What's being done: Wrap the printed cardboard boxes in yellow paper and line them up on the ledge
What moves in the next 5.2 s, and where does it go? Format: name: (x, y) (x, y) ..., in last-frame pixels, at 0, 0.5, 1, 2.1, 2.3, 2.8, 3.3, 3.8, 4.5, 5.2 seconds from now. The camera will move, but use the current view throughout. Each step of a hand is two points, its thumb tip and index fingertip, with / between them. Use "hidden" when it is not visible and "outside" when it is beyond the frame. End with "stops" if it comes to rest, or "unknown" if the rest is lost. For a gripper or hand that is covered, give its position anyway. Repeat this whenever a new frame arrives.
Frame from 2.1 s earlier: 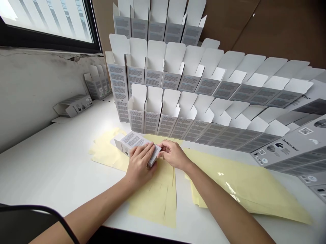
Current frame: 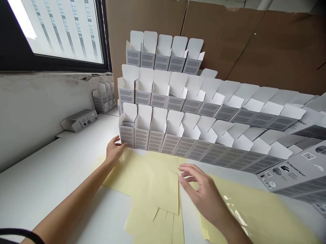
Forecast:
printed cardboard box: (127, 138) (127, 131) stops
printed cardboard box: (81, 121) (81, 121) (81, 121) (79, 123) (80, 127) (88, 161) (152, 175) (153, 171) stops
glossy yellow sheet: (252, 213) (252, 213) (252, 213) (252, 213) (252, 213) (252, 213) (252, 213) (252, 213) (242, 207) (245, 211)
right hand: (181, 176)/(177, 171) (210, 181)/(204, 177) (137, 177)/(132, 174) (82, 146)/(86, 135) (87, 145)/(92, 135) (103, 170)/(116, 145) (167, 197)/(171, 170) (211, 177)/(206, 167) (214, 175)/(211, 168) (199, 198)/(200, 196)

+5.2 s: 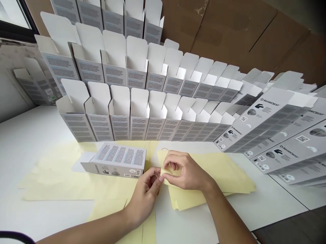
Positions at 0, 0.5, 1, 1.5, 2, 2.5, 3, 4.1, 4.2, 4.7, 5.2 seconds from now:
glossy yellow sheet: (205, 172) (205, 173) (205, 169) (210, 178) stops
left hand: (166, 174)/(166, 179) (166, 176)/(167, 181) (167, 177)/(161, 181) (159, 179)/(159, 173) (141, 168)/(141, 149) stops
right hand: (166, 174)/(167, 172) (169, 171)/(170, 179) (176, 158)/(177, 163) (178, 150)/(178, 156) (161, 151)/(160, 157) (150, 157)/(150, 162) (148, 162)/(148, 168) (147, 165)/(144, 165) (145, 167)/(142, 163) (147, 160)/(142, 156) (149, 149)/(148, 149)

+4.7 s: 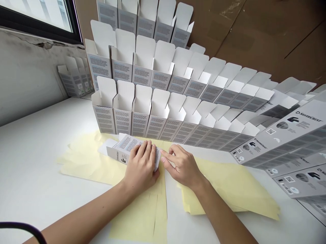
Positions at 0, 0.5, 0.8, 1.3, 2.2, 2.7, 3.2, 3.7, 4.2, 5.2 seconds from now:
printed cardboard box: (132, 151) (131, 151) (130, 152) (132, 152) (132, 151) (132, 151) (129, 152) (130, 152) (139, 155) (75, 132)
left hand: (156, 164)/(156, 146) (154, 164)/(155, 146) (155, 163)/(156, 146) (155, 164)/(155, 146) (154, 164)/(156, 147) (155, 164)/(155, 146) (154, 164)/(154, 146) (156, 165)/(156, 147) (137, 163)/(124, 153) (81, 149)/(82, 131)
right hand: (164, 158)/(159, 154) (166, 147)/(164, 148) (157, 152)/(154, 149) (157, 163)/(155, 152) (157, 156)/(159, 155) (156, 159)/(161, 157) (154, 160)/(158, 157) (150, 147)/(153, 155) (159, 157)/(160, 161) (110, 163)/(114, 159)

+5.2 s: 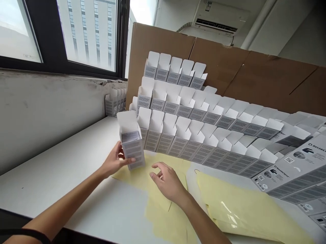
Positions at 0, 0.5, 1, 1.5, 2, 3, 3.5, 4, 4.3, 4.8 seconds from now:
printed cardboard box: (132, 146) (121, 126) (129, 118) (129, 117) (130, 113) stops
printed cardboard box: (110, 106) (110, 106) (110, 106) (110, 106) (110, 106) (109, 101) (102, 114) (125, 134) (153, 156) (162, 169)
left hand: (135, 158)/(131, 145) (124, 134)/(120, 124) (129, 125)/(129, 119) (127, 125)/(127, 122) (109, 122)/(110, 122) (108, 121)/(109, 119) (109, 119)/(103, 114) (123, 131)/(122, 125) (150, 151)/(146, 149) (167, 167)/(155, 153)
right hand: (152, 172)/(151, 169) (127, 150)/(127, 143) (122, 146)/(123, 138) (122, 146)/(122, 140) (112, 132)/(111, 130) (111, 107)/(111, 104) (109, 117)/(107, 118) (132, 152)/(143, 126) (168, 178)/(170, 157) (191, 185)/(188, 161)

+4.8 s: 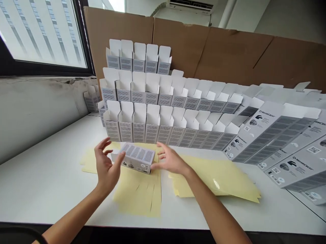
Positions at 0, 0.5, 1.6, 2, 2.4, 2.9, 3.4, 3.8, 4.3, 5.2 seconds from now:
glossy yellow sheet: (214, 177) (209, 178) (211, 179) (211, 178) (212, 178) (211, 178) (210, 177) (209, 176) (208, 174) (206, 172)
left hand: (124, 152)/(112, 141) (174, 166)/(168, 156) (172, 166)/(171, 168) (172, 167)/(171, 167) (171, 167)/(171, 167) (171, 167)/(171, 167) (171, 167)/(170, 167) (171, 167)/(170, 167) (171, 167)/(171, 167) (171, 166)/(171, 165)
right hand: (155, 164)/(157, 145) (180, 152)/(177, 150) (172, 164)/(168, 163) (170, 162)/(169, 164) (172, 160)/(171, 161) (172, 162)/(174, 168) (171, 160)/(172, 166) (172, 160)/(173, 163) (173, 159)/(174, 163) (178, 150)/(179, 154)

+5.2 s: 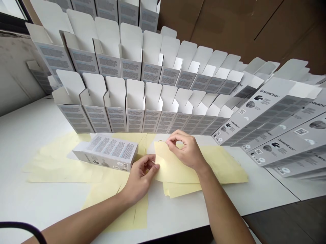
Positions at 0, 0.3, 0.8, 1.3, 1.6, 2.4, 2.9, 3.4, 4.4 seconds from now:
left hand: (160, 163)/(160, 159) (160, 166)/(159, 156) (135, 166)/(133, 149) (133, 161)/(130, 144) (131, 159)/(130, 144) (131, 157)/(132, 144) (131, 157)/(131, 144) (131, 157)/(131, 143) (131, 158)/(131, 155)
right hand: (169, 142)/(170, 147) (171, 139)/(171, 144) (170, 139)/(170, 145) (149, 140)/(148, 146) (141, 142)/(139, 147) (141, 146)/(138, 149) (137, 150)/(135, 154) (136, 154)/(136, 161) (135, 155)/(136, 163)

